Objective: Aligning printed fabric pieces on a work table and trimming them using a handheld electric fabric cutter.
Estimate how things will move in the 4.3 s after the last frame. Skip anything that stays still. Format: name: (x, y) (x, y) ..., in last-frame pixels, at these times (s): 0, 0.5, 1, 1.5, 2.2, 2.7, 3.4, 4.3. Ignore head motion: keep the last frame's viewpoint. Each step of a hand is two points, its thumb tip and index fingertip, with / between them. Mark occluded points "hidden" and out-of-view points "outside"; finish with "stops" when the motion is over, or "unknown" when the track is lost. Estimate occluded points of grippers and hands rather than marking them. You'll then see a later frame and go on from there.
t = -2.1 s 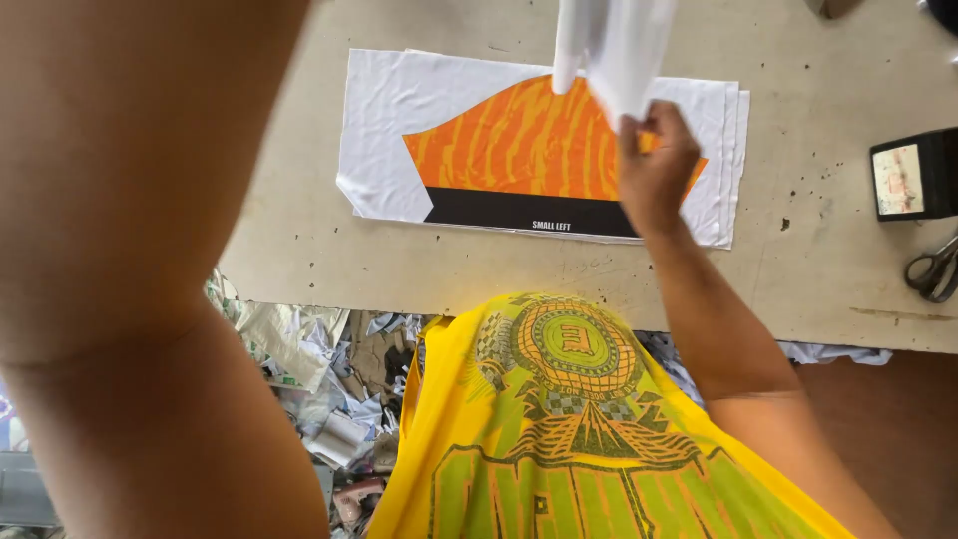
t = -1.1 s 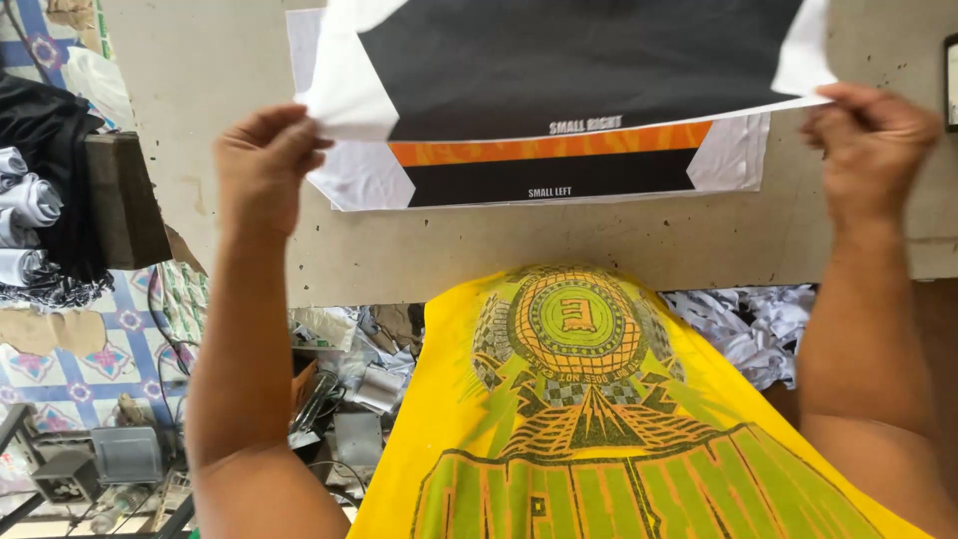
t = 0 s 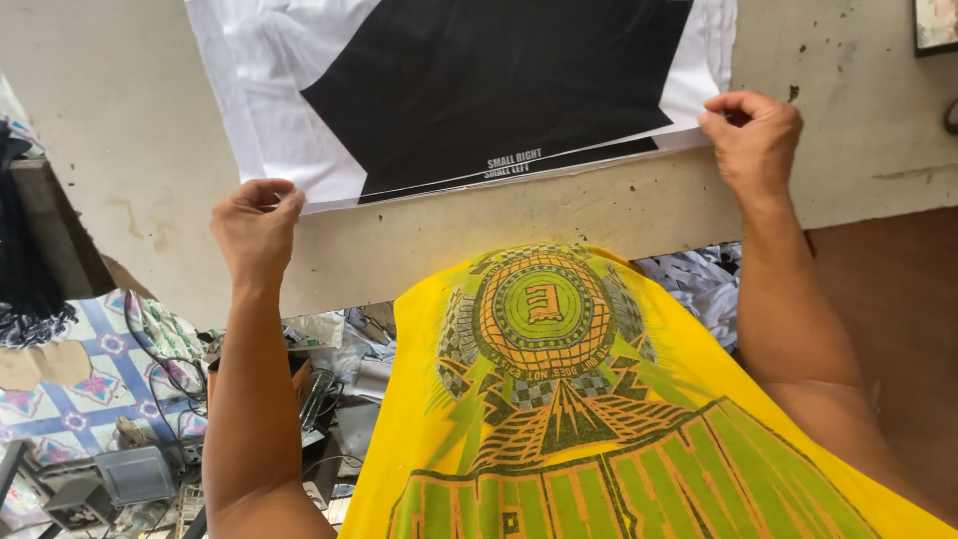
white fabric with black SMALL RIGHT print: (486, 87) (480, 89) (491, 90) (483, 92) (485, 100) (481, 101) (505, 100) (506, 86)
left hand: (298, 190)/(296, 190) (289, 195)/(289, 192) (291, 199)/(291, 195) (295, 201)/(296, 197) (298, 203)/(301, 199) (298, 201)/(302, 198) (302, 205)/(303, 202) (309, 132)/(330, 118)
right hand: (701, 111)/(704, 104) (687, 131)/(691, 128) (686, 136)/(693, 133) (690, 144)/(695, 141) (691, 132)/(696, 131) (687, 143)/(688, 143) (684, 126)/(691, 120) (711, 51)/(683, 30)

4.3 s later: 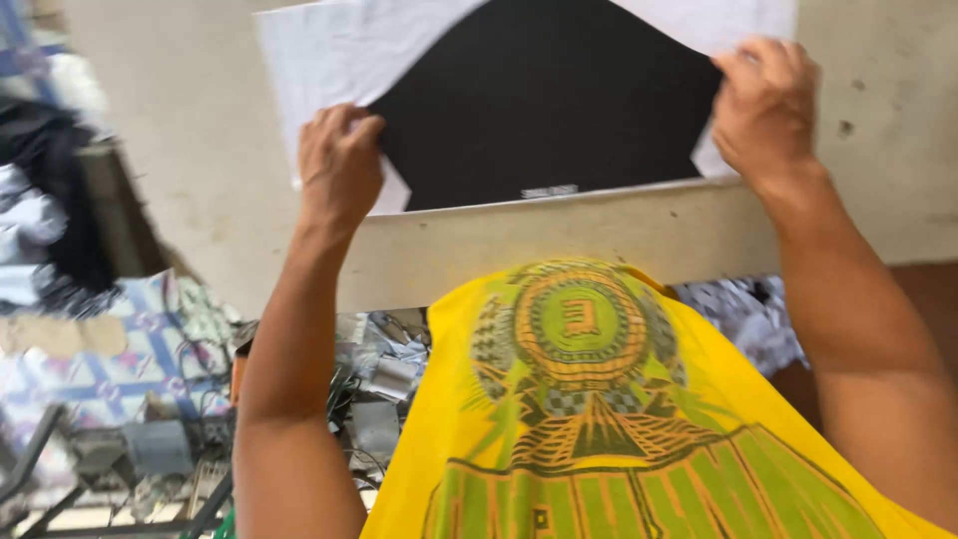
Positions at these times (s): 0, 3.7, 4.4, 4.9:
white fabric with black SMALL RIGHT print: (539, 99) (526, 179) stops
white fabric with black SMALL LEFT print: hidden outside (520, 63) (511, 87)
left hand: (350, 133)/(370, 121) (175, 68)/(168, 73) (310, 142)/(319, 149) (311, 174)/(320, 174)
right hand: (741, 77)/(714, 55) outside (725, 68)/(748, 43) (705, 125)/(720, 111)

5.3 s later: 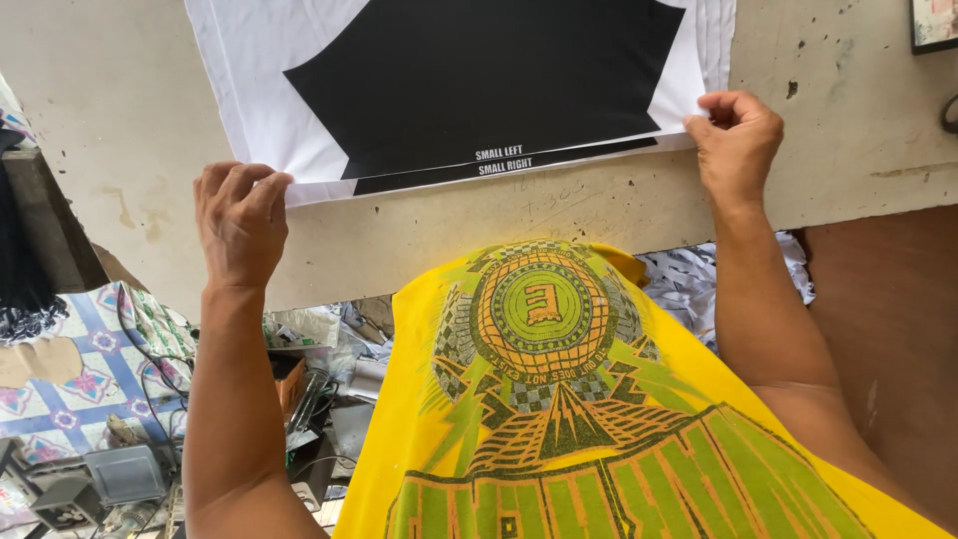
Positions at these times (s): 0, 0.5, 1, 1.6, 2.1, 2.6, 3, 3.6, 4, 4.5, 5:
white fabric with black SMALL LEFT print: (482, 78) (491, 85) (486, 87) (473, 96) (475, 97) (486, 92) (484, 78) (507, 55) (491, 49) stops
left hand: (282, 176)/(286, 177) (283, 183)/(290, 186) (281, 184)/(287, 186) (290, 194)/(293, 188) (292, 196)/(305, 192) (290, 200)/(306, 195) (560, 159)/(568, 157) (619, 181)/(627, 153) stops
right hand: (687, 118)/(697, 101) (684, 127)/(693, 113) (681, 131)/(688, 118) (687, 126)/(694, 115) (689, 125)/(698, 113) (696, 127)/(708, 110) (690, 133)/(706, 107) outside outside (627, 44)/(638, 35) (605, 26)/outside

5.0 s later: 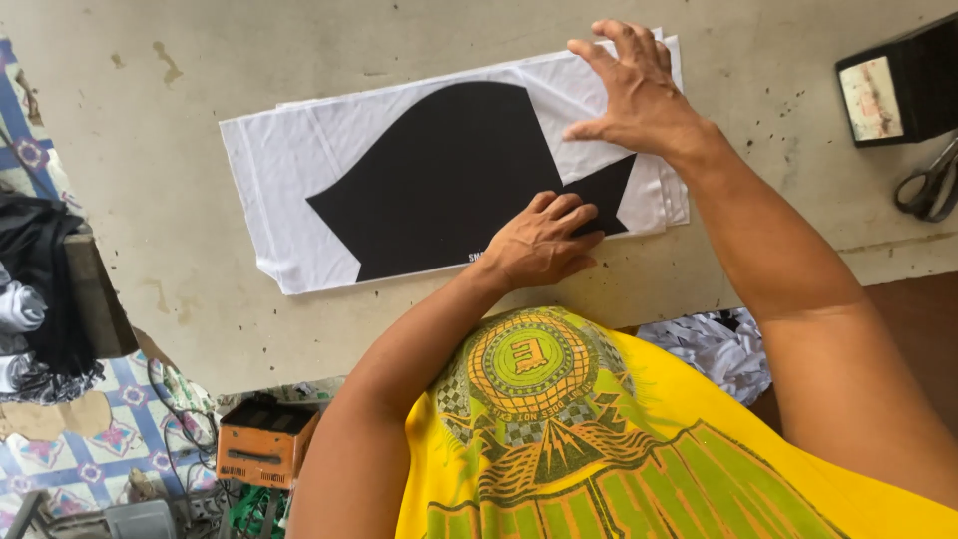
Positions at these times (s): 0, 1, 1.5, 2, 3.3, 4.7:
white fabric with black SMALL LEFT print: (457, 174) (415, 215) (415, 215) (415, 215) (330, 235) (365, 186)
cream electric fabric cutter: hidden hidden hidden (811, 115) (417, 407) (403, 369)
left hand: (593, 262)/(597, 237) (588, 242)/(577, 203) (398, 347)/(379, 330) (355, 300)/(351, 292) (367, 280)/(360, 283) (369, 281)/(368, 280)

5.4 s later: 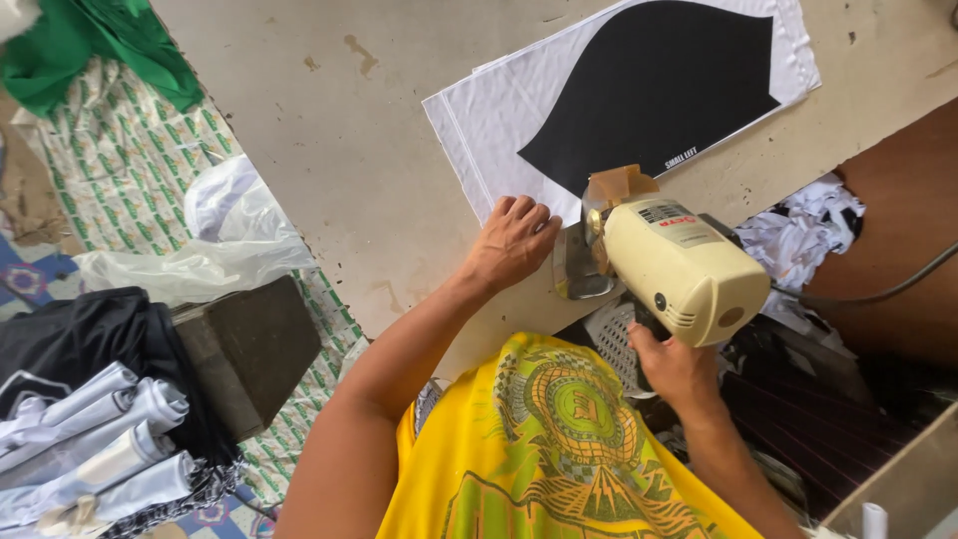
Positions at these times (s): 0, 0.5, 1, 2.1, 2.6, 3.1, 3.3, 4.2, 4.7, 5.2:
white fabric with black SMALL LEFT print: (636, 93) (667, 100) (659, 99) (637, 78) (697, 78) (641, 101) (649, 96) (627, 95) stops
cream electric fabric cutter: (671, 262) (688, 233) (691, 220) (661, 170) (600, 118) (688, 230) (747, 273) (908, 165) (901, 138) (882, 118)
left hand: (553, 232)/(550, 233) (555, 229)/(560, 224) (554, 239)/(560, 231) (556, 239)/(558, 236) (544, 240)/(541, 241) (498, 236)/(496, 241) (508, 233)/(509, 235) (770, 98)/(766, 115) (780, 113)/(784, 110) (780, 117)/(782, 114)
right hand: (634, 322)/(667, 282) (688, 300)/(692, 243) (703, 282)/(692, 237) (681, 233)/(664, 175) (606, 186)/(618, 160) (666, 295)/(684, 254) (740, 314)/(760, 269) (914, 222)/(920, 172) (903, 197)/(913, 147) (895, 178)/(894, 127)

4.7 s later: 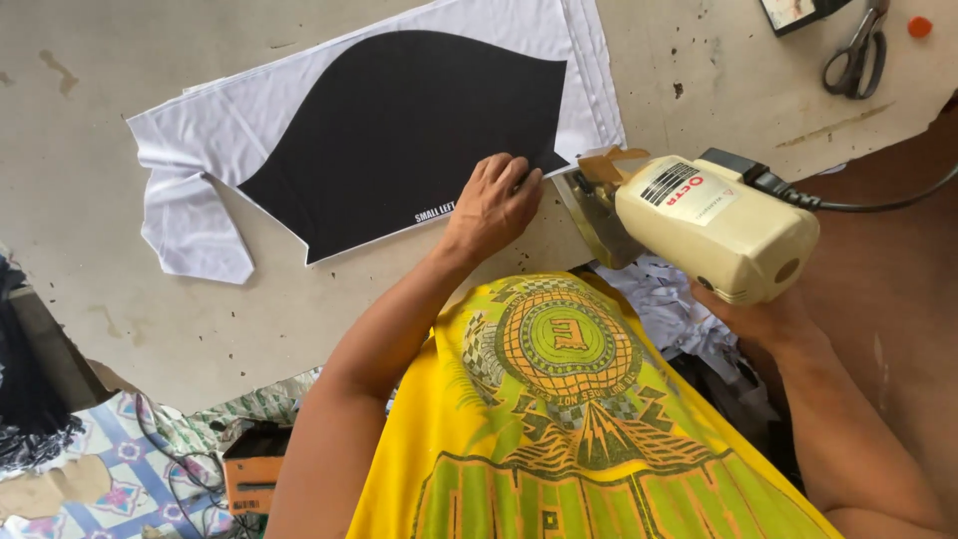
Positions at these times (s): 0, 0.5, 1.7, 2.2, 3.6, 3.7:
cream electric fabric cutter: (700, 225) (686, 197) (665, 197) (630, 219) (647, 171) (651, 164)
right hand: (695, 291)/(707, 238) (689, 268)/(698, 210) (657, 240)/(652, 229) (572, 283)/(580, 293) (570, 241)/(585, 209) (573, 234)/(589, 200)

